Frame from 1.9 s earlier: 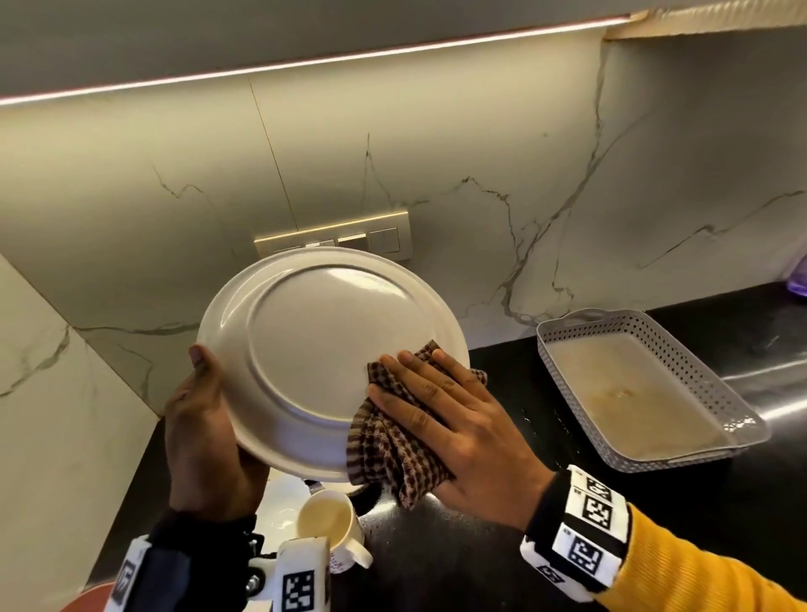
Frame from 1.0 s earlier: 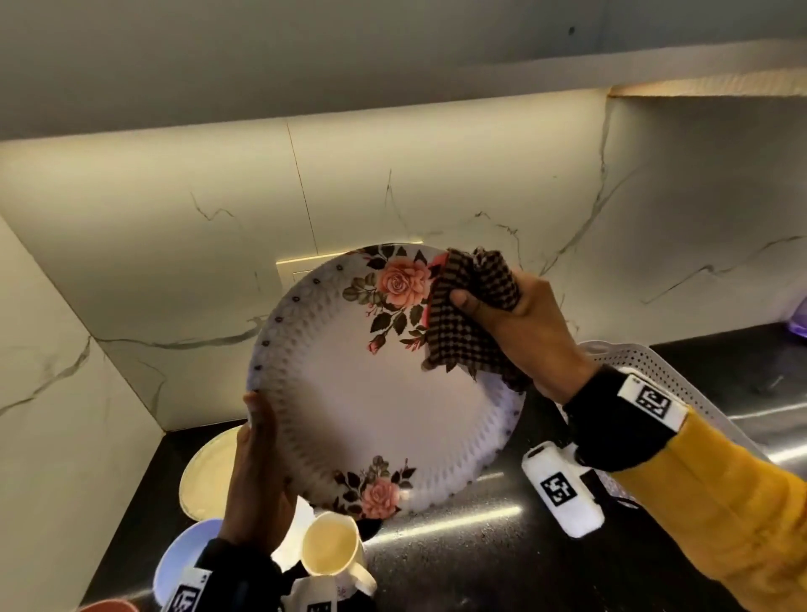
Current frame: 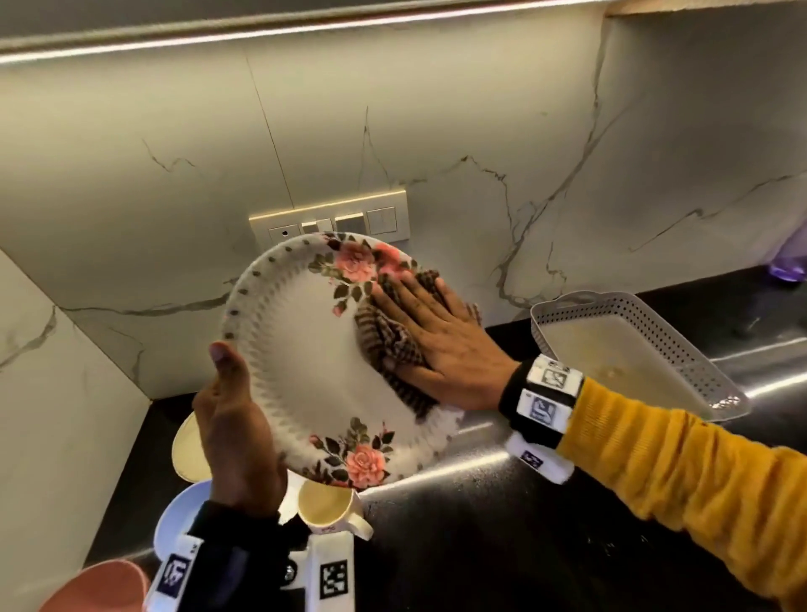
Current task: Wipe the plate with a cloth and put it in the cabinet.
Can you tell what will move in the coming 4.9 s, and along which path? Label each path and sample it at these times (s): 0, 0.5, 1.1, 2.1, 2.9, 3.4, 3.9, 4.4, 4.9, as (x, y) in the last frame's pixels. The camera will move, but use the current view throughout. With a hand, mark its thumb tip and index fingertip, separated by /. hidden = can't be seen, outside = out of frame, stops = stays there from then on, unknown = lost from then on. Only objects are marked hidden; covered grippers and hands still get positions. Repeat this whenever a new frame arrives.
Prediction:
white plate with pink roses: (347, 360) (399, 353) (427, 382) (481, 387) (516, 398) (519, 416) (526, 411) (519, 404) (486, 300)
brown checkered cloth: (401, 341) (381, 336) (390, 350) (531, 397) (593, 442) (660, 357) (624, 360) (639, 398) (639, 398)
left hand: (222, 338)/(278, 338) (302, 335)/(318, 409) (333, 344)/(358, 407) (384, 348)/(421, 407) (428, 372)/(470, 399) (433, 389)/(468, 406) (440, 376)/(474, 405) (422, 374)/(456, 388) (355, 309)/(380, 309)
right hand: (384, 359)/(379, 287) (375, 359)/(382, 269) (386, 364)/(392, 279) (513, 402)/(515, 333) (569, 439)/(539, 388) (616, 334)/(611, 353) (614, 367)/(620, 358) (578, 354)/(597, 369) (608, 291)/(609, 253)

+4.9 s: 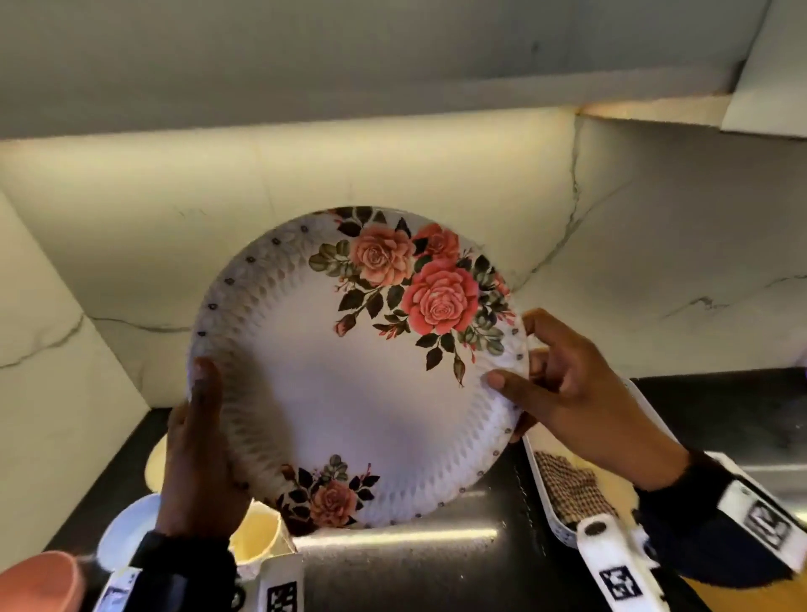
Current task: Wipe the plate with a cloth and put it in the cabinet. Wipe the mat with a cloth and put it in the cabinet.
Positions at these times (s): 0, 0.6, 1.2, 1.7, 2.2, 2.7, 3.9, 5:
white plate with pink roses: (358, 367) outside outside outside outside outside outside hidden
left hand: (208, 361)/(270, 361) outside (58, 78)/(115, 95) (76, 108)/(128, 81) (84, 112)/(130, 79) (73, 106)/(125, 76) (73, 110)/(119, 76) (429, 502)/(430, 509)
right hand: (487, 375)/(492, 338) (363, 25)/outside outside outside outside outside outside (567, 504)/(572, 481)

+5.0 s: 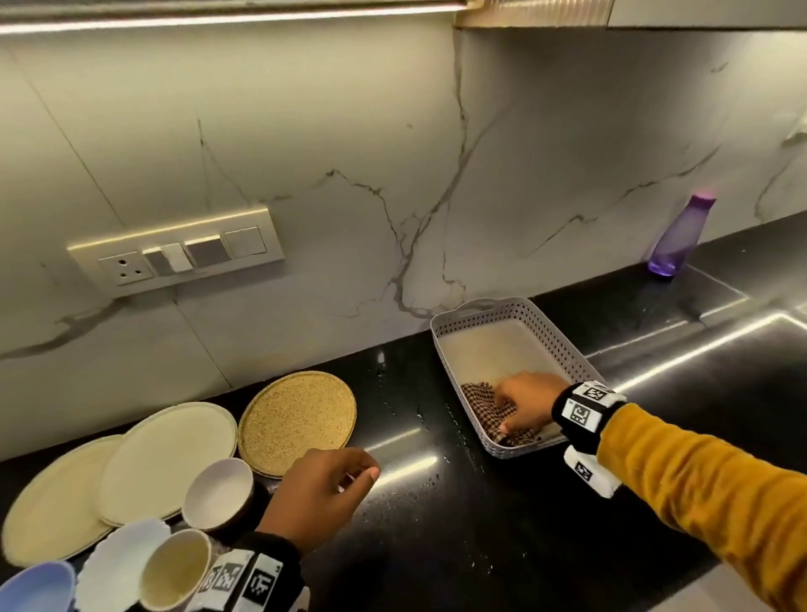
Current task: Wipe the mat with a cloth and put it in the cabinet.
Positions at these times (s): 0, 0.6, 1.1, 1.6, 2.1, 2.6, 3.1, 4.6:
brown checkered cloth: (496, 414) (489, 401) (437, 401) (382, 457) (348, 508) (370, 522) (333, 527) (350, 542)
round speckled tan mat: (298, 423) (298, 423) (305, 423) (362, 516) (365, 551) (361, 550) (364, 543) (377, 541)
left hand: (377, 471)/(378, 477) (330, 481)/(323, 463) (353, 484)/(338, 451) (356, 609)/(356, 607) outside/(299, 561) outside/(290, 537) outside/(281, 547) outside/(288, 529)
right hand: (499, 428)/(500, 406) (484, 391)/(495, 387) (444, 390)/(451, 392) (382, 455)/(390, 449) (339, 576)/(321, 517) (391, 569)/(357, 530) (353, 600)/(312, 564) (361, 604)/(332, 564)

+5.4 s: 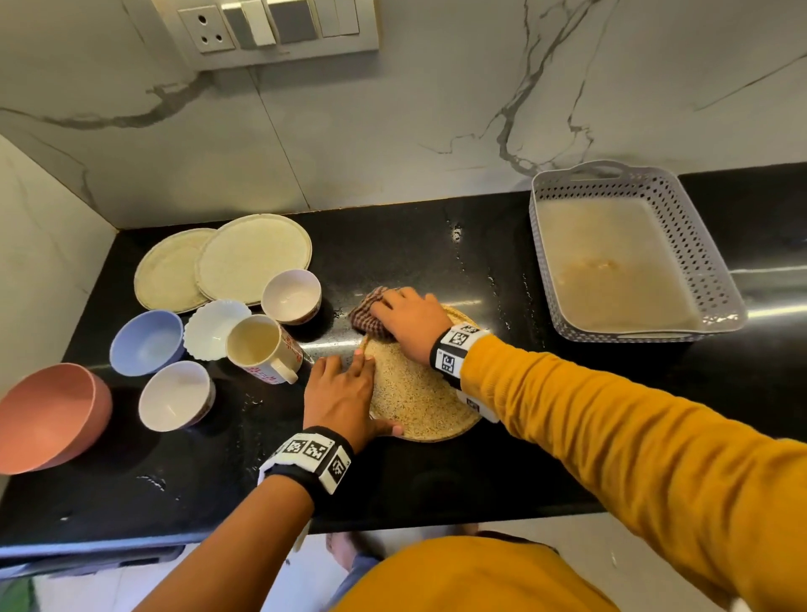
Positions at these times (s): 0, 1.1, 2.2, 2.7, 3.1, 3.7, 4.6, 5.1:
brown checkered cloth: (373, 314) (454, 305) (457, 382) (389, 368) (386, 382) (454, 401) (522, 361) (498, 383)
left hand: (403, 424)/(372, 348) (412, 426)/(382, 353) (410, 426)/(379, 352) (408, 430)/(368, 346) (398, 425)/(360, 339) (398, 433)/(383, 366) (397, 404)/(381, 363) (390, 407)/(375, 369)
right hand: (396, 337)/(376, 305) (464, 336)/(464, 295) (474, 420)/(457, 397) (393, 398)/(384, 376) (388, 420)/(375, 391) (476, 438)/(449, 412) (512, 354)/(502, 327) (469, 365)/(498, 347)

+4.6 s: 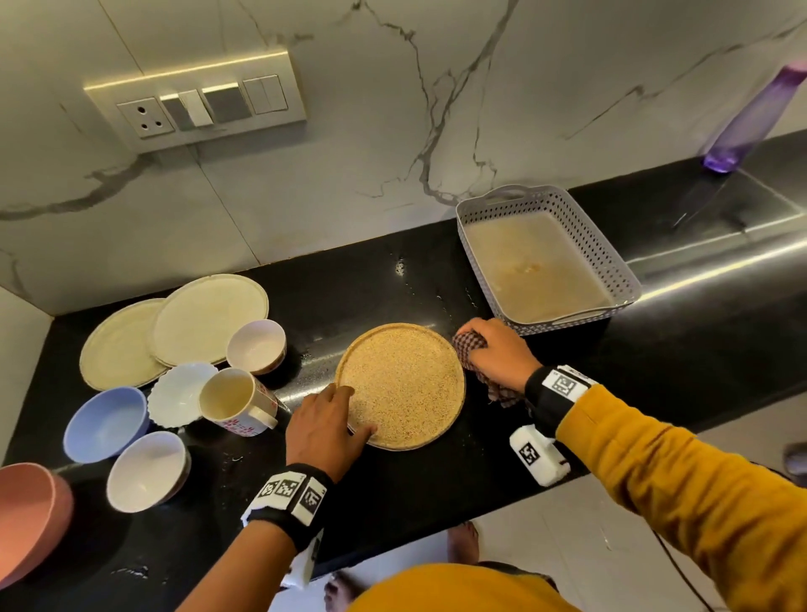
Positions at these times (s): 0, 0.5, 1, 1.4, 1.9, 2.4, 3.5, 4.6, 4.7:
brown checkered cloth: (479, 360) (464, 386) (459, 357) (380, 391) (385, 299) (258, 313) (303, 212) (349, 154) (353, 158)
round speckled tan mat: (400, 386) (398, 386) (395, 362) (347, 359) (334, 347) (307, 323) (287, 287) (250, 220) (240, 210)
left hand: (377, 425)/(354, 391) (371, 429)/(349, 399) (375, 408)/(347, 361) (302, 334)/(333, 347) (255, 321)/(289, 314) (189, 293)/(271, 287) (186, 238)/(236, 286) (124, 194)/(191, 216) (109, 192)/(179, 212)
right hand: (469, 355)/(456, 335) (435, 375)/(457, 355) (426, 347)/(444, 318) (378, 410)/(358, 368) (376, 313)/(401, 278) (279, 370)/(250, 312) (310, 257)/(300, 209) (364, 130)/(348, 118) (367, 135)/(350, 121)

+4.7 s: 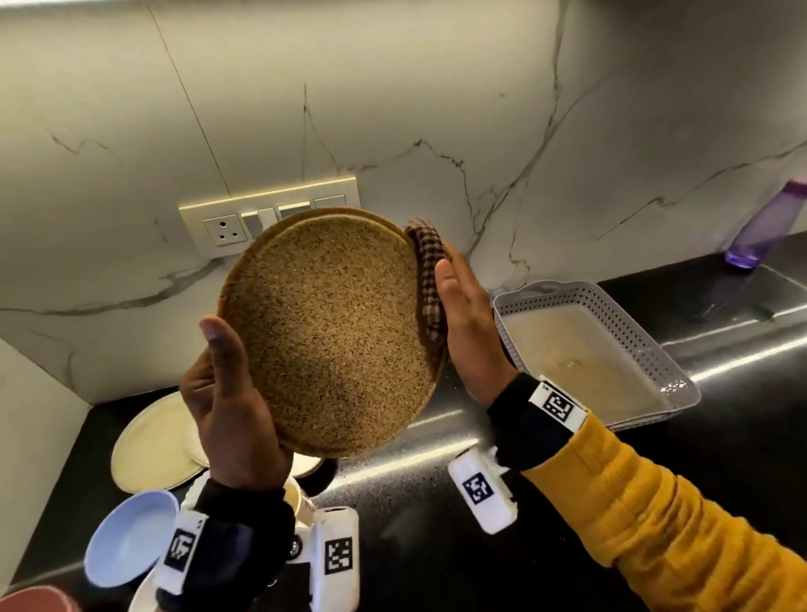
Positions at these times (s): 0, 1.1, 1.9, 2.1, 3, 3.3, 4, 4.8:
brown checkered cloth: (429, 278) (431, 265) (382, 318) (434, 266) (468, 237) (445, 257) (345, 321) (559, 379)
round speckled tan mat: (332, 332) (354, 325) (380, 383) (339, 330) (355, 293) (403, 348) (381, 361) (390, 350)
left hand: (225, 324)/(289, 343) (241, 287)/(260, 302) (351, 353)/(352, 348) (247, 307)/(278, 311) (251, 299)/(286, 280) (298, 338)/(348, 325) (268, 319)/(337, 311) (297, 308)/(337, 301)
right hand: (446, 260)/(424, 245) (420, 298)/(429, 247) (390, 339)/(383, 285) (423, 296)/(429, 249) (451, 279)/(468, 217) (445, 281)/(445, 235) (383, 370)/(359, 315) (572, 375)/(561, 356)

